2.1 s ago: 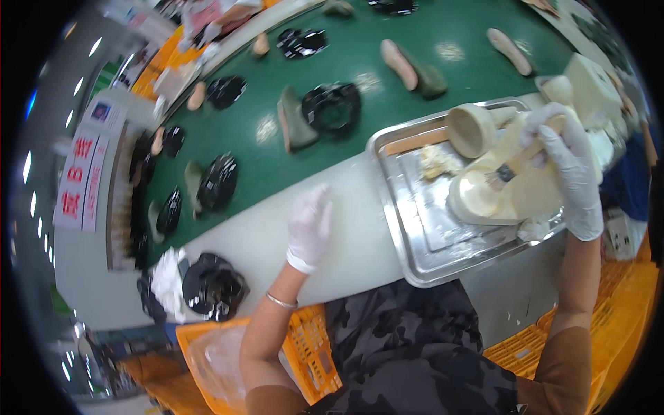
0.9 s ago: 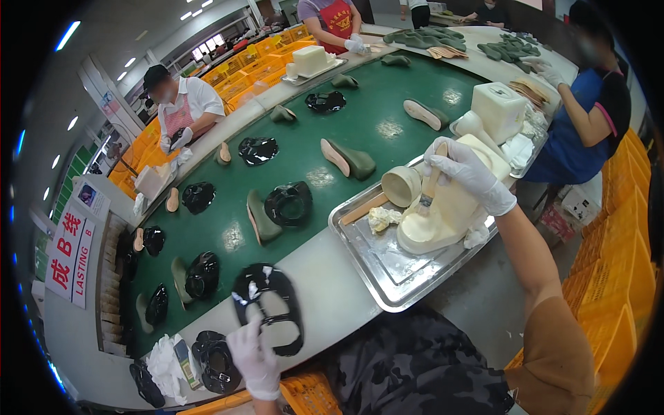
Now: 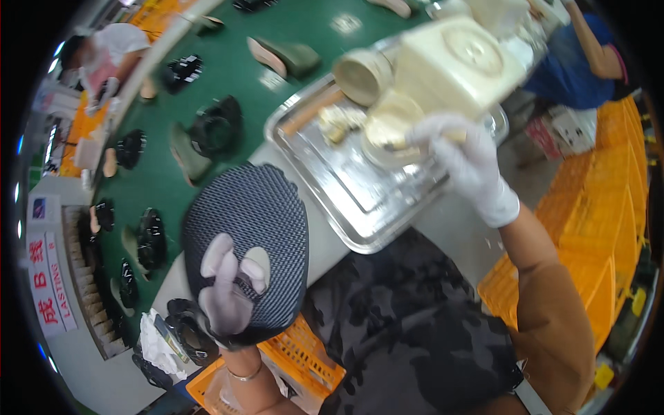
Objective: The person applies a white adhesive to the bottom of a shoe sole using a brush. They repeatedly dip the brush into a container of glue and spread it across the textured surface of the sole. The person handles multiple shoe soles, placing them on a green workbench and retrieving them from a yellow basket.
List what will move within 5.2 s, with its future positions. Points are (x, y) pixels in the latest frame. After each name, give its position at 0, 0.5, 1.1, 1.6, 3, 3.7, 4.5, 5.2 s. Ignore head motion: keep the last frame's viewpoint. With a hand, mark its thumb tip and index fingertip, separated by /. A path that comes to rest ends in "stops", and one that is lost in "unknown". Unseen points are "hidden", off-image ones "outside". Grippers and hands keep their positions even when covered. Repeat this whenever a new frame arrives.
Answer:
wooden-handled glue brush: (420, 140) (430, 139) (449, 180) (426, 164) (445, 182) (450, 201) (446, 224) (432, 141)
glossy black shoe upper: (246, 252) (362, 252) (379, 269) (369, 269) (310, 235) (324, 275) (325, 292) (307, 213)
left hand: (223, 259)/(232, 235) (350, 256)/(370, 237) (368, 272)/(387, 256) (352, 270)/(360, 247) (317, 256)/(273, 238) (334, 260)/(322, 244) (309, 270)/(309, 273) (299, 251)/(274, 219)
right hand: (428, 141)/(422, 137) (458, 122)/(430, 110) (416, 209)/(403, 180) (420, 165)/(409, 154) (465, 151)/(453, 144) (465, 187)/(459, 169) (449, 229)/(456, 191) (438, 131)/(444, 109)

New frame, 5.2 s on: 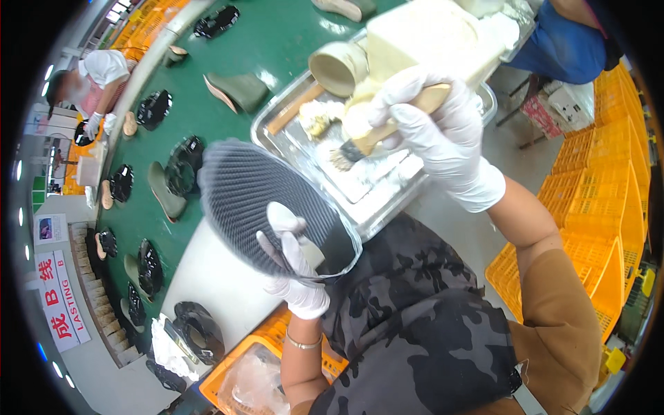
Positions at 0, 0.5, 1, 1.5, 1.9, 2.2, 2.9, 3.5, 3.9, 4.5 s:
wooden-handled glue brush: (389, 127) (395, 53) (397, 49) (397, 56) (396, 60) (397, 57) (397, 59) stops
glossy black shoe upper: (280, 213) (217, 94) (252, 54) (240, 79) stops
left hand: (283, 250)/(258, 221) (234, 124)/(222, 107) (249, 63)/(247, 55) (254, 164)/(247, 156) stops
right hand: (395, 115)/(397, 91) (385, 21)/(385, 24) (388, 33)/(388, 32) (390, 23)/(390, 25) (384, 9)/(381, 24) (385, 4)/(380, 23) (383, 4)/(381, 25) (376, 6)/(380, 26) (374, 6)/(376, 27) (376, 12)/(379, 26)

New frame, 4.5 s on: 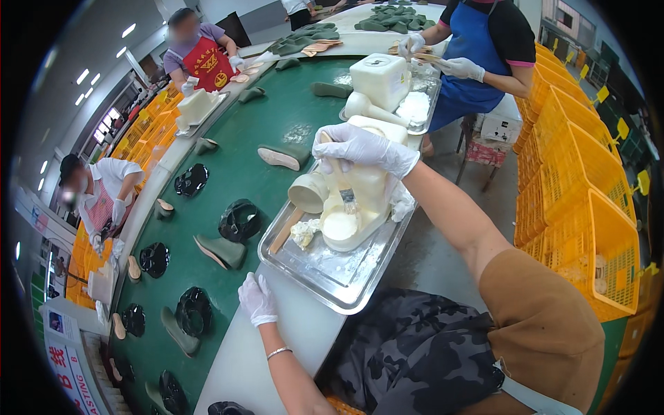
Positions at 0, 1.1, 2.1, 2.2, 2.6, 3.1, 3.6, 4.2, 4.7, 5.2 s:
right hand: (319, 148)/(323, 157) (320, 155)/(320, 159) (319, 157)/(306, 153) (320, 156)/(306, 154) (315, 154)/(308, 157) (315, 169)/(316, 162) (324, 169)/(310, 161) (320, 162)/(317, 166) (324, 176)/(311, 167) (322, 164)/(318, 167)

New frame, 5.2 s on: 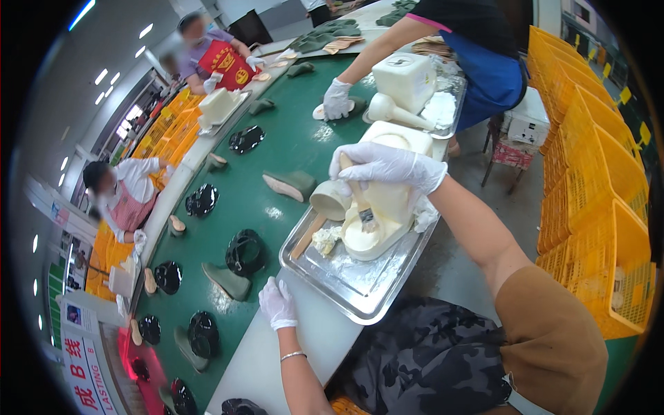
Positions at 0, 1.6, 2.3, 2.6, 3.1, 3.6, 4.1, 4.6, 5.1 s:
wooden-handled glue brush: (359, 197) (359, 199) (391, 173) (384, 172) (385, 176) (367, 233) (372, 225) (381, 242) (374, 233)
glossy black shoe upper: (243, 408) (243, 408) (243, 408) outside (212, 412) (279, 361) (352, 331) (382, 329) (373, 333)
left hand: (282, 283)/(272, 279) (318, 306)/(287, 290) (352, 385)/(326, 370) outside outside (281, 367)/(265, 356) (340, 332)/(351, 316) (369, 324)/(382, 307) (367, 336)/(368, 317)
right hand: (343, 177)/(339, 179) (342, 178)/(343, 182) (370, 140)/(359, 141) (363, 143)/(357, 145) (363, 146)/(355, 146) (369, 236)/(361, 232) (378, 217)/(370, 216) (363, 257)/(350, 242) (370, 237)/(364, 234)

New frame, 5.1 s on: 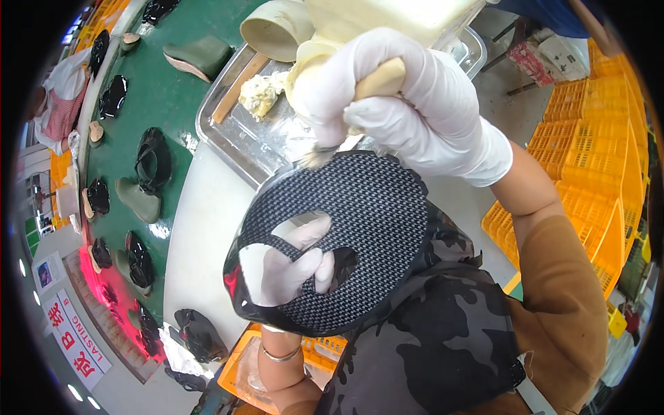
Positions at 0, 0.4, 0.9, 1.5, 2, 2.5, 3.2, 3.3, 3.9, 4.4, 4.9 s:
wooden-handled glue brush: (355, 107) (337, 120) (377, 153) (359, 179) (335, 177) (322, 202) (336, 220) (323, 200) outside outside (399, 5)
glossy black shoe upper: (327, 244) (309, 249) (290, 245) (271, 243) (246, 249) (257, 281) (245, 301) (258, 278) (178, 101) (193, 53) (177, 83)
left hand: (318, 257)/(320, 223) (303, 265)/(291, 224) (302, 270)/(276, 236) (293, 257)/(257, 246) (253, 244)/(240, 239) (251, 254)/(244, 240) (234, 274)/(228, 256) (241, 262)/(235, 243) (168, 138)/(166, 127) (181, 55)/(172, 52) (178, 277)/(164, 272)
right hand: (343, 118)/(327, 105) (332, 106)/(308, 93) (442, 135)/(385, 110) (414, 130)/(375, 110) (357, 150)/(341, 105) (320, 207)/(312, 164) (334, 209)/(327, 181) (323, 189)/(316, 163) outside outside outside

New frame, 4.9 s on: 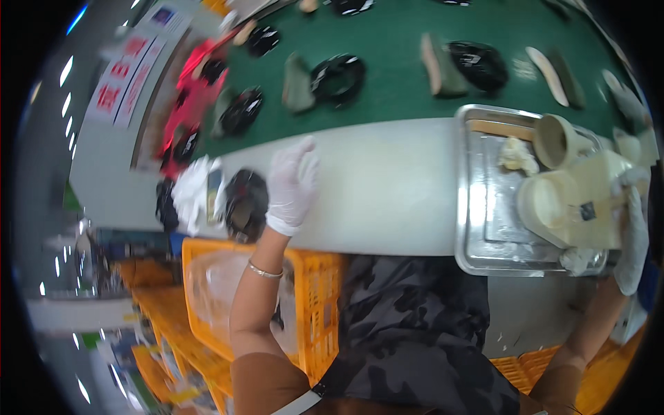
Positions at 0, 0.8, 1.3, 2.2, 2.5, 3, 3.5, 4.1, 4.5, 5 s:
wooden-handled glue brush: (604, 205) (579, 196) (560, 218) (551, 279) (571, 284) (581, 253) (573, 259) (580, 251) (561, 281) (555, 289)
glossy black shoe upper: (247, 204) (282, 207) (426, 254) (468, 298) (467, 298) (459, 282) (443, 263) (459, 246) (459, 228) (452, 222)
left hand: (314, 160)/(311, 143) (265, 213)/(250, 194) (395, 213)/(401, 251) (480, 241)/(492, 268) (476, 240)/(477, 271) (456, 234)/(457, 274) (417, 227)/(431, 265) (414, 253)/(448, 255) (411, 259)/(451, 244) (415, 280)/(436, 230)
right hand: (631, 186)/(627, 177) (603, 189)/(601, 177) (562, 225)/(562, 216) (535, 262)/(555, 239) (556, 274)/(566, 256) (587, 249)/(581, 236) (590, 261)/(583, 242) (611, 256)/(605, 235) (593, 274)/(590, 260) (579, 277)/(580, 261)

